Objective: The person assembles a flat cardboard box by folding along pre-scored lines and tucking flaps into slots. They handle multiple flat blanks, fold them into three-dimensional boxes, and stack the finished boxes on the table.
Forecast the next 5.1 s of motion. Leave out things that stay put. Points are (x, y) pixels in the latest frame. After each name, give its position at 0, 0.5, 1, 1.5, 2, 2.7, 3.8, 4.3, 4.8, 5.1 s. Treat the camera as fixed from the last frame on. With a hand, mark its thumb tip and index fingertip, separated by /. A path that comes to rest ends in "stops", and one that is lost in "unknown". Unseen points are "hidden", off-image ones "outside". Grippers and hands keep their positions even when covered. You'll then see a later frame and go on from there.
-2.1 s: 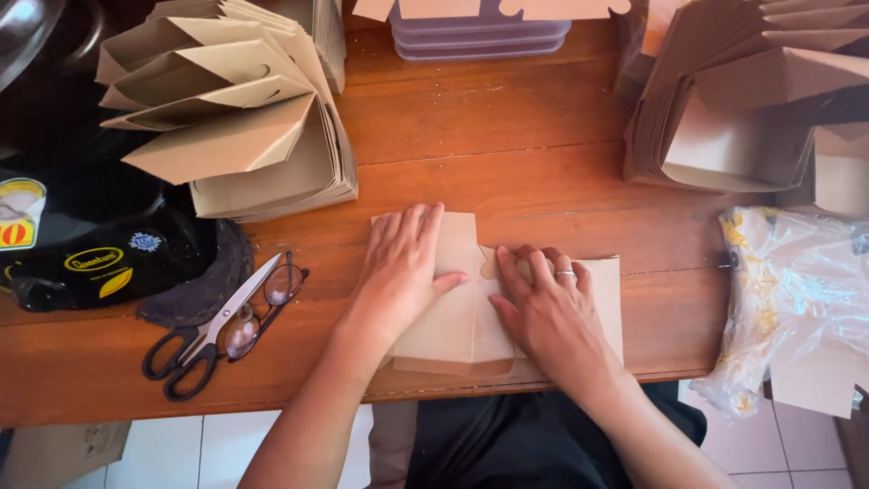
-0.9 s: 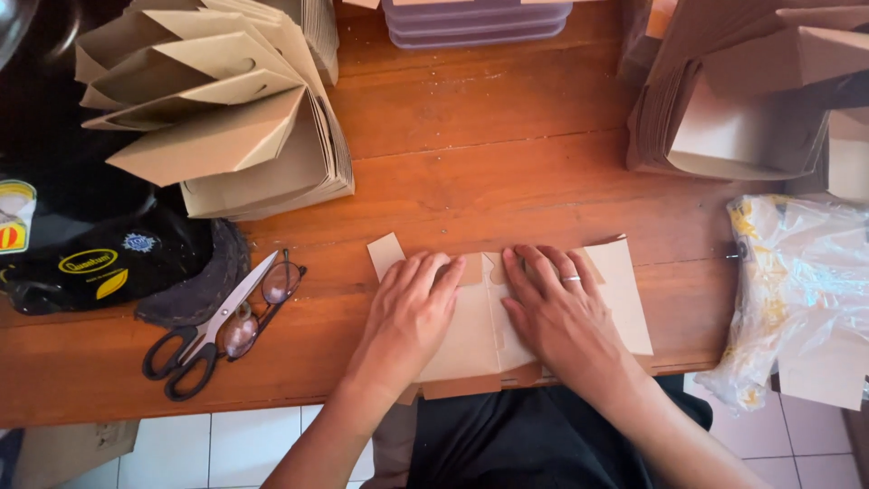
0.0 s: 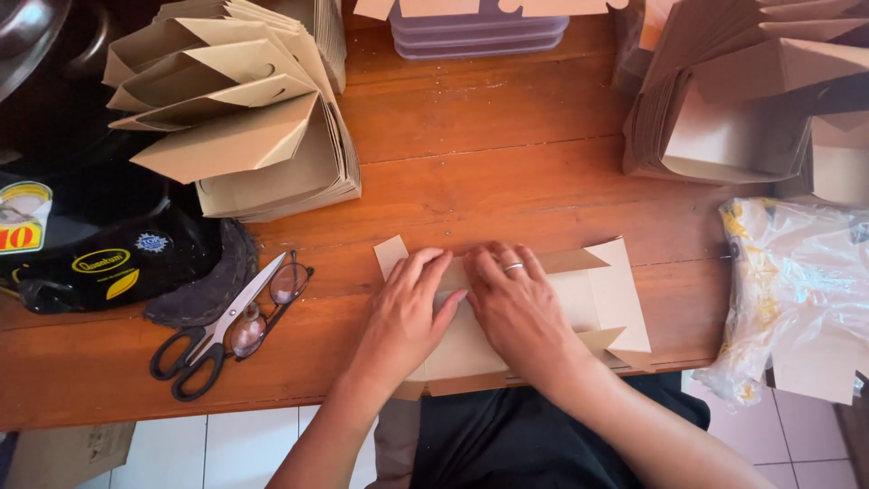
brown cardboard box blank: (505, 315) (508, 315) (512, 315) (514, 315) (502, 314) (511, 319) (513, 248) (512, 209) (489, 233) (492, 232)
left hand: (460, 295)/(451, 255) (447, 301)/(449, 257) (427, 281)/(399, 235) (431, 298)/(415, 273) (422, 304)/(413, 269) (412, 296)/(394, 266) (420, 283)/(411, 225) (436, 320)/(462, 286) (450, 328)/(460, 306) (444, 336)/(458, 310)
right hand: (467, 294)/(466, 267) (457, 304)/(447, 272) (463, 308)/(464, 265) (461, 308)/(463, 264) (446, 297)/(448, 261) (525, 340)/(501, 304) (628, 279)/(636, 271) (573, 282)/(592, 236) (567, 297)/(554, 274) (551, 363)/(552, 287)

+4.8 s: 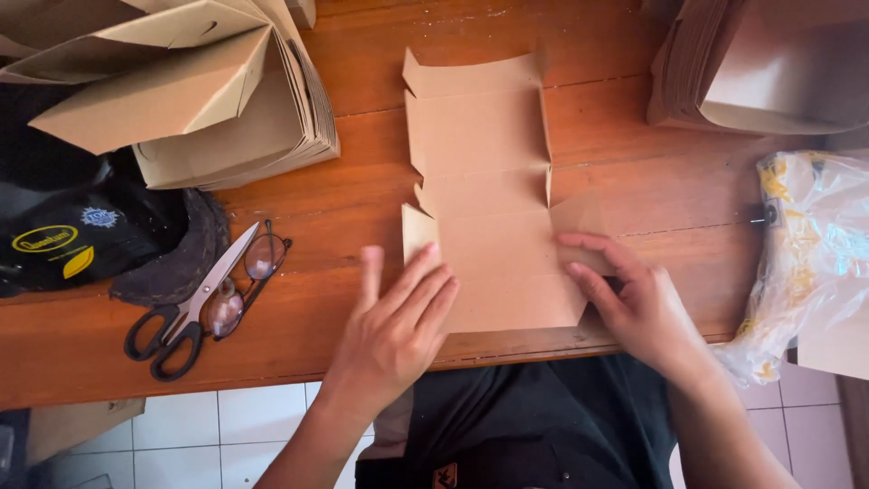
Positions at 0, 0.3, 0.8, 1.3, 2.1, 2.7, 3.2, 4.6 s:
brown cardboard box blank: (486, 200) (490, 199) (491, 198) (484, 196) (491, 191) (484, 196) (481, 222) (481, 208)
left hand: (441, 308)/(452, 285) (436, 315)/(450, 288) (489, 322)/(496, 291) (474, 295)/(461, 297) (477, 272)/(483, 217) (416, 296)/(428, 264) (379, 287)/(439, 256) (452, 265)/(418, 270)
right hand: (573, 272)/(560, 244) (552, 347)/(557, 263) (554, 309)/(530, 276) (536, 284)/(535, 267) (518, 270)/(533, 209) (555, 288)/(558, 220) (565, 324)/(568, 311) (550, 259)/(579, 240)

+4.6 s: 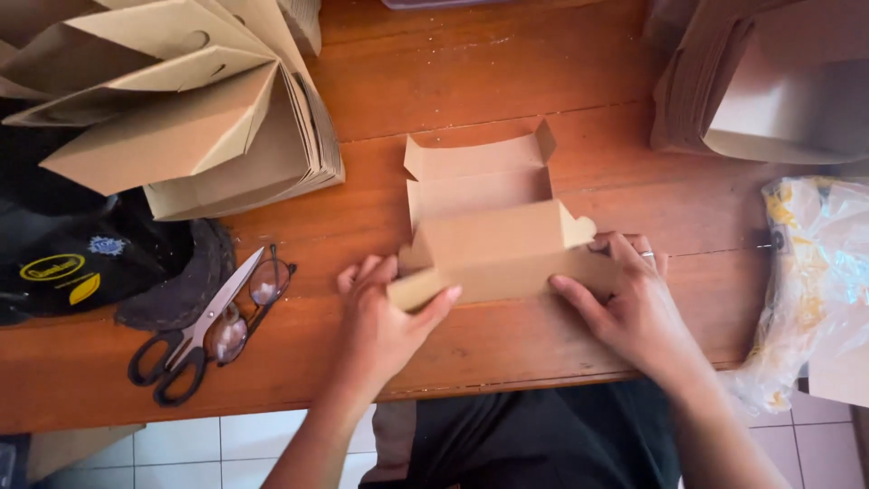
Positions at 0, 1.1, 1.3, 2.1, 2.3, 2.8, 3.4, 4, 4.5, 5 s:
brown cardboard box blank: (486, 234) (496, 206) (497, 206) (518, 284) (516, 283) (522, 227) (524, 193) (542, 202) (528, 290) (518, 294)
left hand: (457, 292)/(424, 297) (497, 254)/(431, 209) (463, 265)/(385, 215) (417, 300)/(449, 279) (407, 299)/(448, 278) (470, 284)/(457, 278) (506, 240)/(451, 192) (419, 241)/(432, 232) (405, 241)/(388, 205) (453, 198)/(454, 162)
right hand: (557, 285)/(586, 264) (536, 261)/(622, 196) (572, 262)/(613, 208) (599, 356)/(605, 250) (603, 324)/(575, 267) (584, 285)/(614, 237) (531, 245)/(629, 177) (632, 246)/(676, 224) (665, 237)/(668, 240) (588, 184)/(578, 119)

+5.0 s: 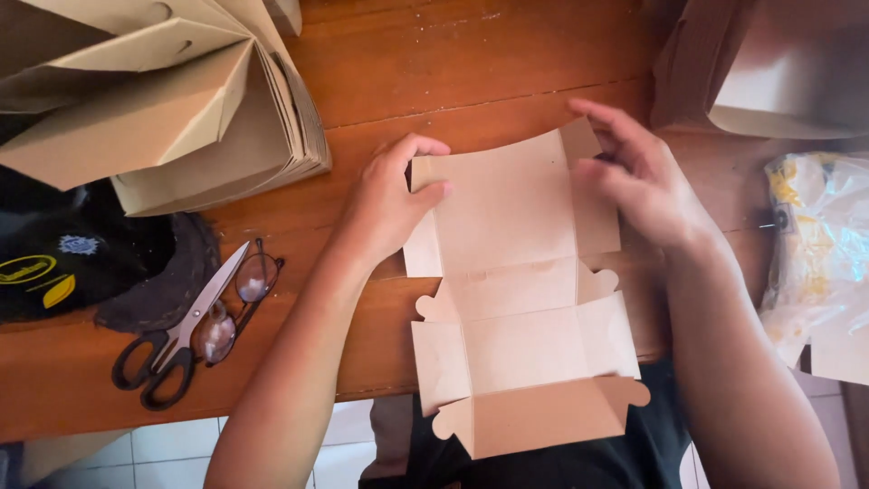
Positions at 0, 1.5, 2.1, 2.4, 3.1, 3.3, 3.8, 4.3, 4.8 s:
brown cardboard box blank: (516, 288) (515, 308) (511, 258) (484, 187) (476, 183) (491, 174) (501, 187) (513, 206) (449, 242)
left hand: (446, 190)/(445, 152) (445, 231)/(442, 196) (456, 197)/(439, 148) (504, 248)/(495, 225) (486, 283)/(493, 257) (487, 267)/(495, 247) (523, 272)/(523, 249) (534, 282)/(534, 265) (506, 290)/(515, 275)
right hand: (585, 171)/(574, 102) (565, 229)/(574, 169) (599, 154)/(611, 132) (626, 138)/(636, 119) (626, 152)/(627, 143) (638, 196)/(630, 210) (549, 239)/(577, 202) (551, 247)/(594, 201) (542, 300)/(534, 296)

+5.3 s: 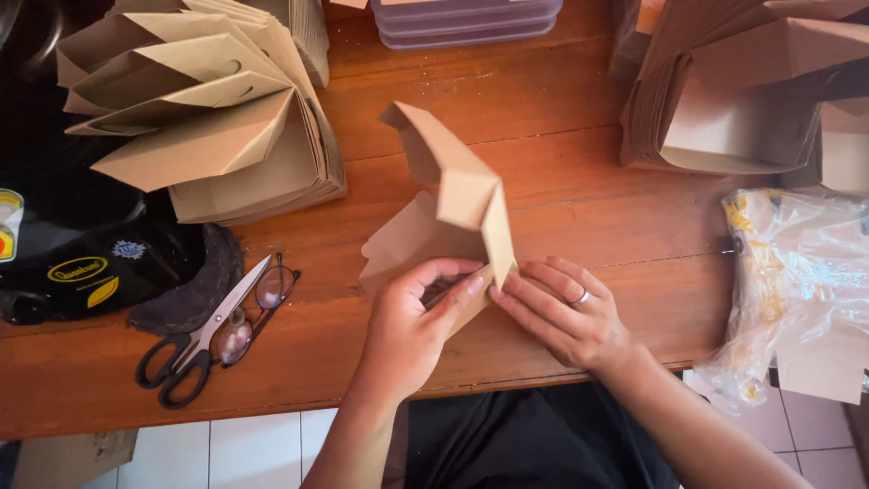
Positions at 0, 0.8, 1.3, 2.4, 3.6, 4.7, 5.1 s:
brown cardboard box blank: (441, 224) (435, 220) (441, 237) (441, 211) (511, 238) (520, 277) (540, 309)
left hand: (482, 277)/(482, 266) (478, 268)/(479, 272) (494, 271)/(497, 266) (506, 240)/(523, 228) (567, 286)/(571, 272) (522, 316)/(519, 278) (529, 286)/(540, 269)
right hand: (530, 320)/(500, 298) (530, 320)/(495, 296) (530, 318)/(505, 296) (547, 313)/(530, 273) (592, 267)/(618, 276) (663, 243)/(632, 227) (574, 286)/(573, 242)

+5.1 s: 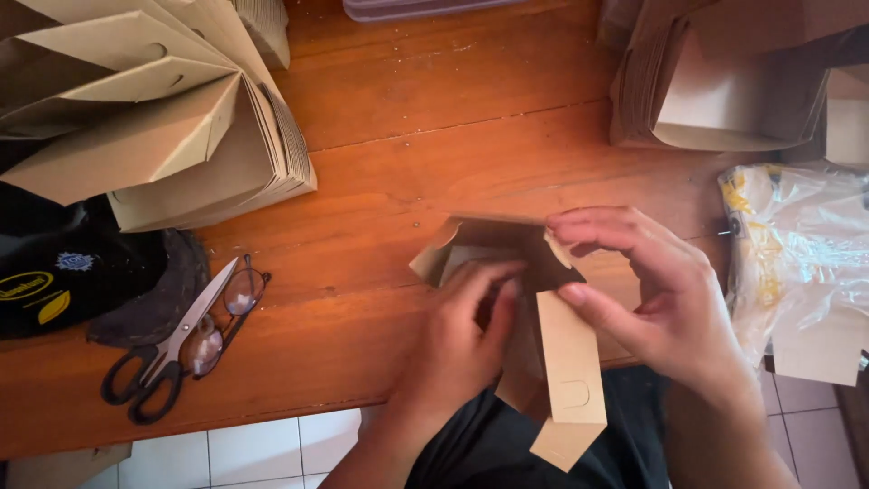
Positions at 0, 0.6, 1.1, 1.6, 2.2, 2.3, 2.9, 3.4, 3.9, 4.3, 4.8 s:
brown cardboard box blank: (523, 312) (546, 309) (495, 273) (499, 287) (506, 298) (499, 299) (464, 291) (427, 240) (444, 230) (435, 235) (436, 230)
left hand: (511, 287)/(523, 266) (496, 239)/(506, 235) (491, 218)/(491, 188) (510, 253)/(520, 251) (526, 277)/(540, 253) (520, 273)/(523, 264) (546, 287)/(541, 320) (497, 274)/(493, 264) (504, 274)/(495, 281) (506, 279)/(494, 282) (504, 276)/(503, 268)
right hand: (558, 288)/(556, 239) (584, 289)/(562, 237) (565, 282)/(549, 233) (535, 253)/(554, 244) (560, 247)/(547, 232) (561, 251)/(553, 231) (559, 253)/(532, 221) (545, 270)/(537, 235) (523, 255)/(517, 236) (526, 247)/(529, 223) (529, 267)/(540, 241)

